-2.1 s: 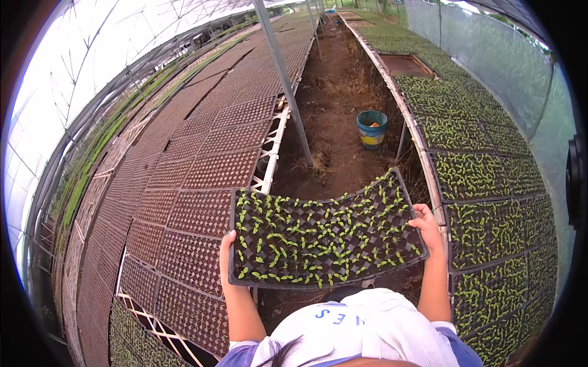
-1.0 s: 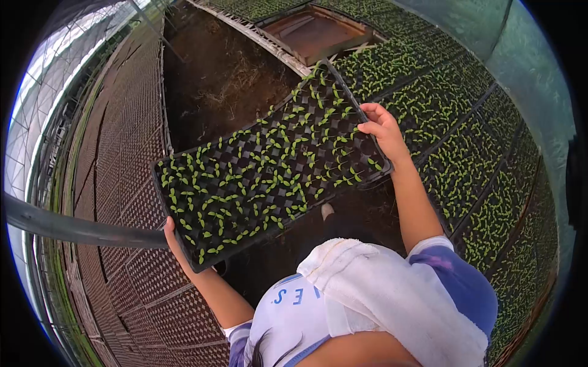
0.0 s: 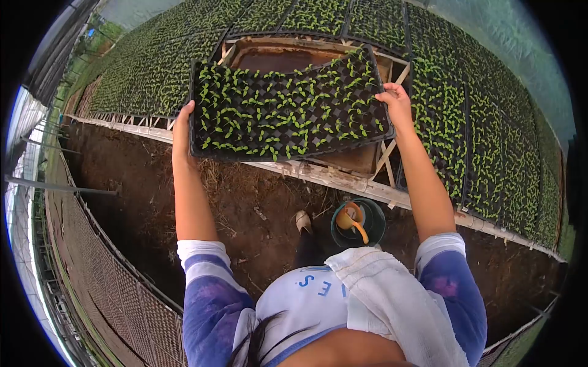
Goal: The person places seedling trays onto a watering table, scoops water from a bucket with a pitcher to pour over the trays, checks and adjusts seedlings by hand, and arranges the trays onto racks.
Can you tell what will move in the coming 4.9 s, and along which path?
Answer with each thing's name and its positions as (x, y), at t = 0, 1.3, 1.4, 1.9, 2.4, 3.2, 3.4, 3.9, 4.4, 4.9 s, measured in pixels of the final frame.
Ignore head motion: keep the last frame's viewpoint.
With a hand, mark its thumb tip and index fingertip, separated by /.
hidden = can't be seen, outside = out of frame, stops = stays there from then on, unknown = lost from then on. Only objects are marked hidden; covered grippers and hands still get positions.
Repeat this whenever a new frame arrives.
black seedling tray: (287, 110) (300, 106) stops
yellow plastic pitcher: (348, 217) (348, 217) (348, 217) (353, 197) (358, 203) (402, 242) (400, 234) (387, 204) (390, 203) (392, 197)
left hand: (195, 103)/(206, 101) (352, 235)/(352, 232) (361, 234)/(361, 231) (371, 206)/(367, 206) (360, 218)/(358, 216) (381, 275)/(384, 269) (374, 273)/(374, 275) (357, 233)/(359, 236) (359, 222)/(361, 230) (358, 215)/(367, 226)
right hand: (378, 94)/(381, 86) (391, 281)/(396, 277) (388, 285)/(393, 282) (322, 323)/(325, 324) (332, 320)/(330, 320) (425, 284)/(427, 277) (420, 290)/(423, 282) (393, 275)/(397, 269) stops

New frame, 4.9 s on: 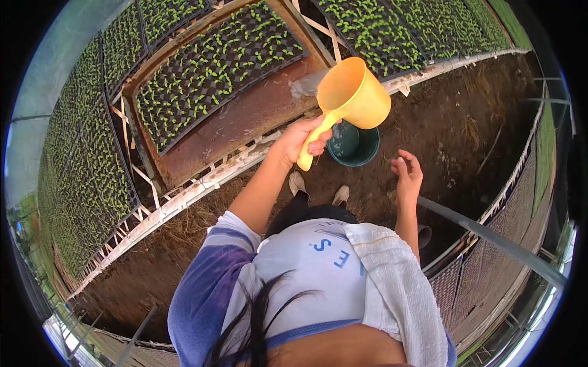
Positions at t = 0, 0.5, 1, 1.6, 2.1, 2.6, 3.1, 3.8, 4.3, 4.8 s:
black seedling tray: (216, 73) (216, 73) (216, 73) (216, 73) (216, 73) (216, 73) (210, 75) (189, 73) (183, 96) (182, 91)
yellow plastic pitcher: (354, 93) (351, 89) (345, 81) (364, 107) (346, 140) stops
left hand: (322, 116)/(341, 122) (319, 114)/(340, 118) (312, 111)/(336, 112) (358, 128)/(365, 135) (368, 163)/(365, 150) (141, 147)/(141, 147) (143, 124)/(143, 122) (117, 97)/(112, 98) (105, 107)/(99, 110) (80, 133)/(75, 135)
right hand: (400, 158)/(400, 152) (400, 159)/(400, 153) (404, 166)/(404, 160) (415, 179)/(415, 176) (416, 173)/(416, 167) (320, 54)/(321, 46) (290, 27)/(290, 24) (260, 2)/outside (253, 31)/(263, 29) (273, 28)/(282, 30)

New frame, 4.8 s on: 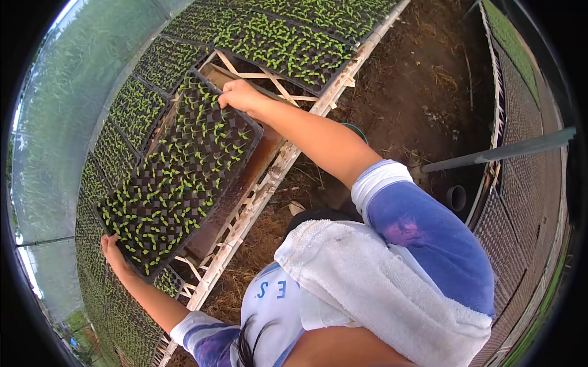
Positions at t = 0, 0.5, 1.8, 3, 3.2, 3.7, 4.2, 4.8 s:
black seedling tray: (179, 179) (375, 96) outside outside outside outside stops
left hand: (115, 235)/(111, 237) (256, 125)/(248, 124) outside outside outside outside outside outside
right hand: (218, 106)/(224, 103) (426, 79)/(436, 81) outside outside outside outside outside outside

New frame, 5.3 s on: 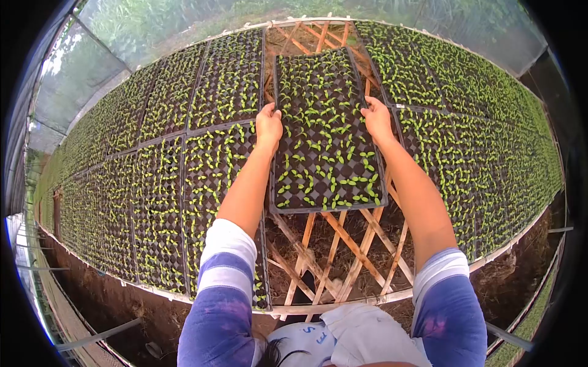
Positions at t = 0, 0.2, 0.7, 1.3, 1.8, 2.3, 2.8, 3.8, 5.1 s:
black seedling tray: (323, 127) (314, 103) (312, 94) (305, 80) (306, 74) (298, 70) (300, 72) (312, 75) (312, 75)
left hand: (279, 110)/(274, 103) (274, 92)/(269, 86) (275, 89)/(270, 81) (264, 84)/(261, 77) (268, 82)/(266, 77) (263, 83)/(263, 73) (160, 190)/(156, 175) outside outside
right hand: (361, 110)/(365, 98) (347, 88)/(351, 78) (345, 87)/(349, 79) (349, 80)/(347, 66) (349, 87)/(348, 77) (353, 94)/(360, 95) (313, 110)/(309, 111) outside unknown

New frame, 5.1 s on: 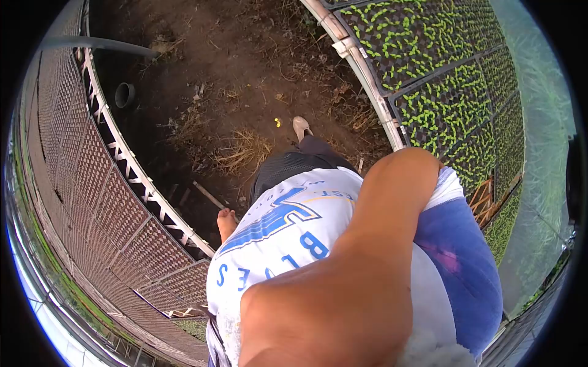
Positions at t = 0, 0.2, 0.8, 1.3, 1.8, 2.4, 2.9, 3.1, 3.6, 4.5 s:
left hand: (233, 208)/(231, 207) (238, 188)/(235, 187) (164, 96)/(166, 96) (143, 30)/(144, 31) outside unknown

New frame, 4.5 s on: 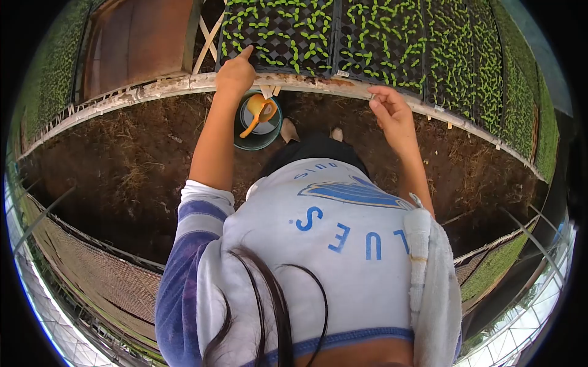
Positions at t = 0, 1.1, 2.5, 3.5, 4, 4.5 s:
left hand: (244, 68)/(249, 47) (267, 88)/(274, 72) (290, 93)/(297, 73) (363, 130)/(364, 119) (463, 164)/(466, 156) (501, 167)/(503, 164)
right hand: (371, 102)/(369, 91) (330, 95)/(319, 74) (327, 82)/(321, 61) (396, 204)/(409, 195) (432, 216)/(434, 214) (436, 217)/(433, 218)

